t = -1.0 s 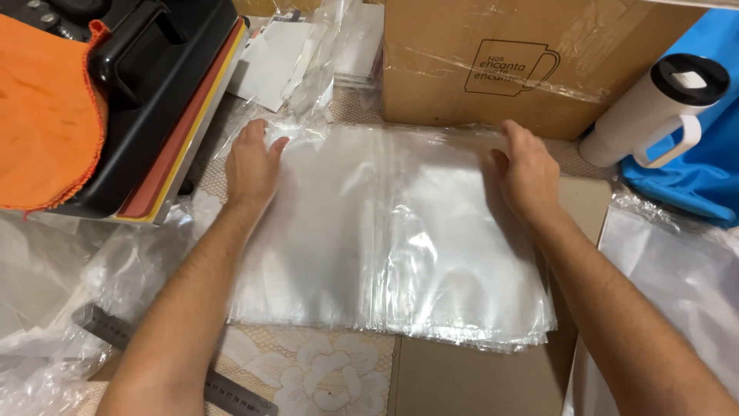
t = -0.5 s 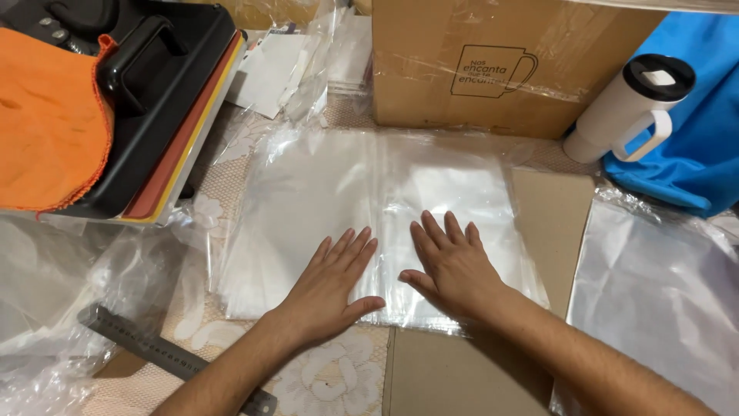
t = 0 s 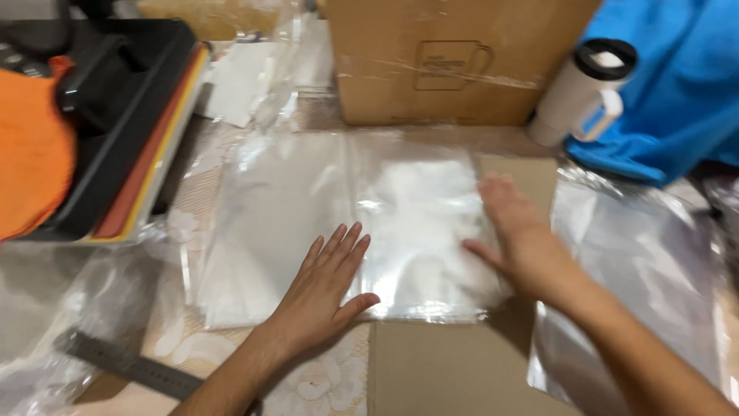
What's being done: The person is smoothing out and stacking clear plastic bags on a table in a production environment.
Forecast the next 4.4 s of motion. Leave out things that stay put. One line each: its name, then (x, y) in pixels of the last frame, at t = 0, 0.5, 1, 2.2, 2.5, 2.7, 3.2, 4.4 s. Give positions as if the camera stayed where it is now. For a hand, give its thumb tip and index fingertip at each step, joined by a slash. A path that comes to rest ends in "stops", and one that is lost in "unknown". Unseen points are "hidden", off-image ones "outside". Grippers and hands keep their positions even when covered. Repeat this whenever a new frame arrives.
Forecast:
clear plastic bag: hidden (618, 301) (628, 300) (525, 267) (510, 252) (417, 235) (348, 226) (351, 223)
narrow stack of clear plastic bags: (633, 283) (633, 283) (633, 283) (649, 309) (672, 301) (685, 311) (644, 297) (623, 288)
left hand: (377, 297)/(368, 238) outside/(633, 353) (670, 370)/(593, 258) (464, 209)/(479, 157) (424, 187)/(442, 117) (302, 174)/(316, 109) (245, 229)/(238, 165) (256, 182)/(244, 145)
right hand: (468, 244)/(483, 184) (628, 296)/(662, 243) (628, 251)/(650, 208) (536, 249)/(552, 263) (651, 232)/(658, 270) (683, 225)/(673, 271) (562, 241)/(589, 272) (354, 250)/(348, 199)

